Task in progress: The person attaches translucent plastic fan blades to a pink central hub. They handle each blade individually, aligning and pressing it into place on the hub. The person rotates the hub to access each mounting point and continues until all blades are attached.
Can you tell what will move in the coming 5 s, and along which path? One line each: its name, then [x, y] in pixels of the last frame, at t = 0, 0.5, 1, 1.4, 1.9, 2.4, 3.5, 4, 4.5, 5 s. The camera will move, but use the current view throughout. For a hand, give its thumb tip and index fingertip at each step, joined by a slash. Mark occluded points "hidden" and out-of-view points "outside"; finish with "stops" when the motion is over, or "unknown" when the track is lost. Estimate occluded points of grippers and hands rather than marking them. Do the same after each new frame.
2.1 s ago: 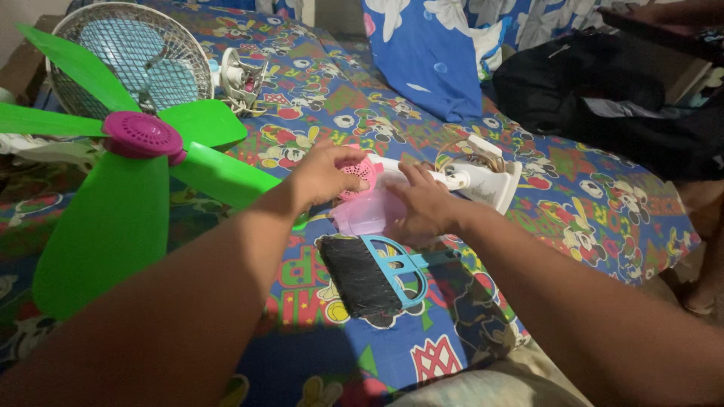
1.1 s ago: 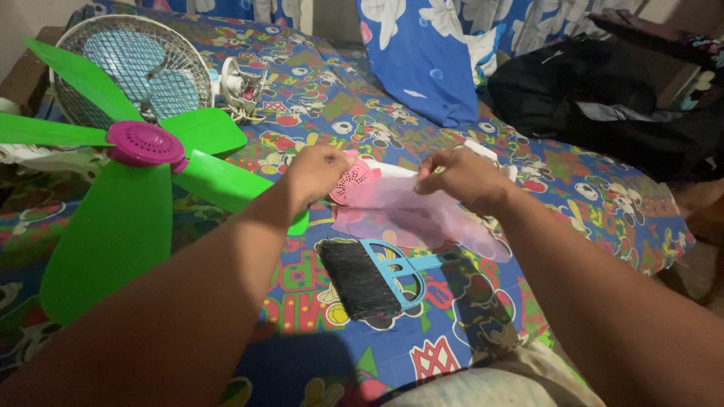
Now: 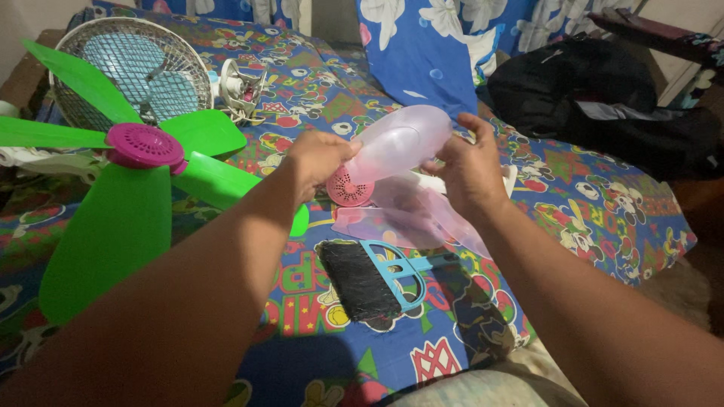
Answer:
pink fan hub with white clip stand: [351, 187] [350, 186] [353, 183] [353, 184] [362, 164] [387, 136] [391, 139] [382, 143] stops
translucent pink fan blade: [402, 140] [428, 140] [444, 145] [447, 145] [469, 127] [481, 109] [479, 93] [462, 92] [454, 92] [453, 97]
left hand: [358, 145]/[358, 154] [354, 157]/[342, 149] [354, 187]/[348, 151] [357, 186]/[351, 149] [369, 159]/[360, 128] [392, 132]/[379, 104] [392, 126]/[382, 104] [381, 129]/[372, 107] [378, 128]/[370, 111] [379, 129]/[376, 109]
right hand: [444, 145]/[457, 119] [447, 141]/[448, 131] [465, 147]/[463, 136] [466, 148]/[465, 136] [488, 130]/[489, 119] [501, 118]/[503, 106] [501, 95]/[494, 90] [486, 89]/[482, 85] [479, 86]/[469, 82] [477, 91]/[470, 88]

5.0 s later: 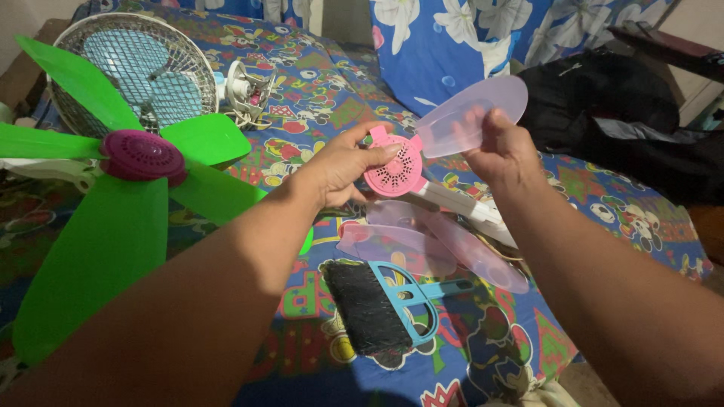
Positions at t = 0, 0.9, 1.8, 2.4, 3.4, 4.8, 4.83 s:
pink fan hub with white clip stand: [395, 165] [420, 155] [422, 155] [421, 156] [418, 159] stops
translucent pink fan blade: [471, 115] [490, 116] [493, 103] [489, 97] stops
left hand: [395, 150]/[391, 127] [420, 135]/[419, 115] [424, 136]/[420, 117] [421, 136]/[419, 118] [419, 145]/[413, 120] stops
right hand: [497, 111]/[488, 108] [511, 117]/[499, 113] [500, 107]/[488, 103] [496, 104]/[480, 99] [494, 108]/[482, 106] [487, 111]/[473, 110] [487, 111]/[473, 111]

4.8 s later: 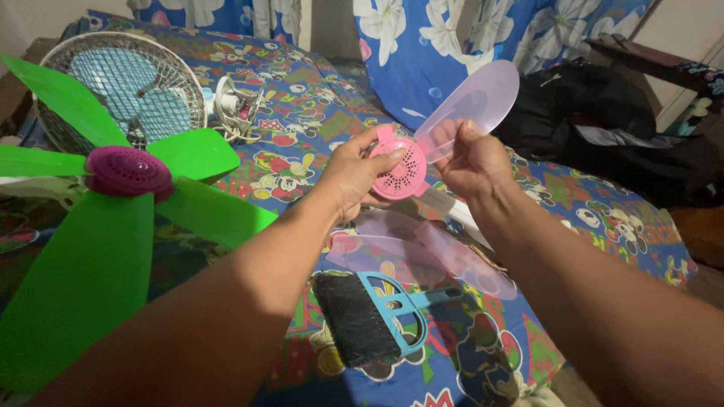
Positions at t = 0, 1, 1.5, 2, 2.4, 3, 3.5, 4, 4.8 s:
pink fan hub with white clip stand: [399, 167] [402, 167] [402, 167] [402, 169] [409, 164] [411, 161] stops
translucent pink fan blade: [469, 109] [473, 103] [474, 108] [475, 110] [478, 107] [480, 103] [490, 107] [491, 113] [491, 116]
left hand: [401, 154]/[394, 129] [407, 153]/[399, 125] [409, 151]/[402, 129] [410, 164]/[400, 131] [417, 160]/[406, 129] [418, 167]/[400, 126] [420, 162]/[400, 132] [419, 162]/[402, 132] [421, 163]/[408, 134]
right hand: [469, 122]/[456, 122] [458, 123]/[452, 115] [455, 128]/[443, 129] [458, 128]/[444, 129] [457, 125]/[442, 128] [457, 125]/[443, 127] [462, 130]/[448, 130] [472, 131]/[460, 128] [470, 133]/[454, 131]

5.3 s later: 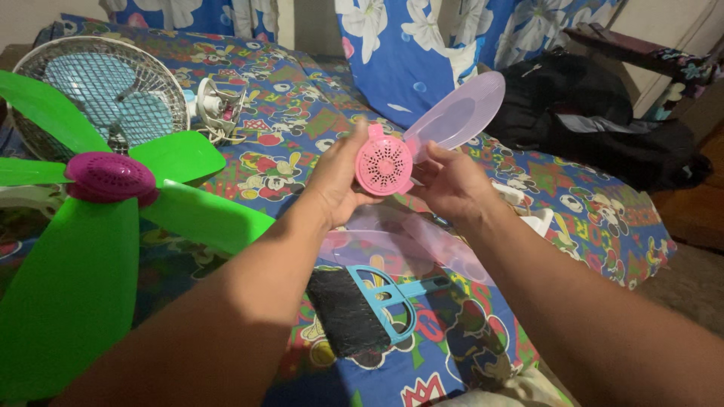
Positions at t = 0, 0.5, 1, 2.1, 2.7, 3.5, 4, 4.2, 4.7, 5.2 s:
pink fan hub with white clip stand: [385, 165] [388, 162] [387, 161] [373, 169] [357, 186] [353, 193] stops
translucent pink fan blade: [457, 115] [457, 116] [454, 108] [434, 123] [419, 140] [412, 144] stops
left hand: [359, 123]/[375, 132] [338, 107]/[377, 131] [345, 103]/[385, 129] [339, 114]/[368, 136] [322, 133]/[354, 155] [351, 175]/[343, 164] stops
right hand: [431, 143]/[417, 145] [420, 159]/[413, 157] [419, 157]/[415, 153] [442, 175]/[426, 168] [398, 197]/[383, 186] [416, 178]/[411, 181] [412, 157]/[407, 161] [404, 155]/[400, 153] [404, 162]/[399, 156] [401, 167]/[398, 164]

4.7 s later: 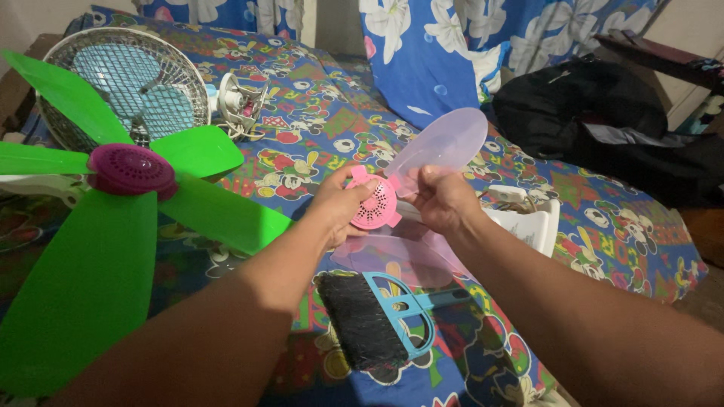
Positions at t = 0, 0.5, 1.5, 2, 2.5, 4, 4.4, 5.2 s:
pink fan hub with white clip stand: [373, 202] [373, 204] [369, 220] [371, 215] [371, 213] [370, 230] stops
translucent pink fan blade: [440, 148] [437, 154] [450, 186] [451, 178] [447, 175] [501, 187] stops
translucent pink fan blade: [394, 258] [394, 258] [394, 258] [391, 256] [410, 259] [438, 229] [428, 206] [419, 159]
left hand: [375, 182]/[365, 168] [375, 186]/[367, 172] [371, 199]/[362, 184] [372, 190]/[365, 181] [372, 189]/[364, 181] [408, 189]/[393, 189] [397, 187]/[389, 193] [383, 177]/[385, 188]
right hand: [426, 170]/[421, 164] [423, 176]/[420, 171] [422, 226]/[418, 224] [403, 253]/[411, 253] [421, 243]/[422, 238] [450, 203]/[450, 203] [460, 189]/[459, 180] [453, 167]/[444, 168]

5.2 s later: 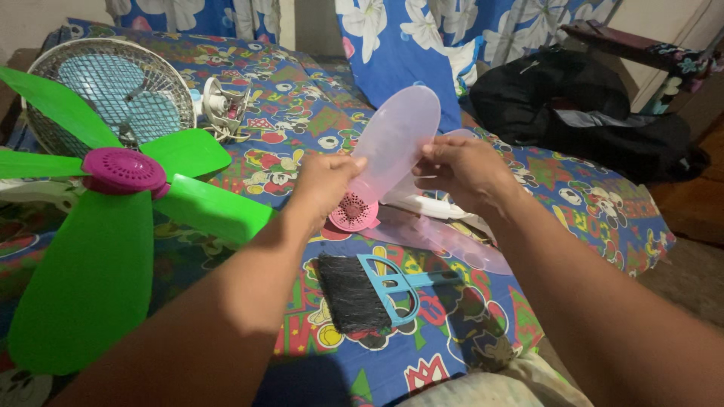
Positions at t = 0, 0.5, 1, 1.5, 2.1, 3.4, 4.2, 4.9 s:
pink fan hub with white clip stand: [354, 210] [354, 210] [354, 210] [354, 210] [352, 207] [361, 201] [376, 187] [376, 191]
translucent pink fan blade: [455, 139] [455, 139] [455, 139] [455, 139] [455, 139] [409, 184] [423, 179] [423, 182]
translucent pink fan blade: [396, 141] [395, 135] [390, 128] [385, 130] [401, 113] [406, 93] [413, 81] [406, 84]
left hand: [364, 161]/[366, 173] [368, 159]/[369, 165] [374, 172]/[371, 178] [363, 162]/[361, 171] [360, 183]/[343, 172] [372, 204]/[352, 172] [387, 184]/[381, 154] [388, 185]/[378, 154]
right hand: [429, 148]/[421, 149] [405, 154]/[397, 153] [402, 154]/[394, 154] [394, 168]/[389, 164] [404, 153]/[403, 149] [407, 140]/[406, 138] [415, 118]/[410, 121] [409, 120]/[405, 124]

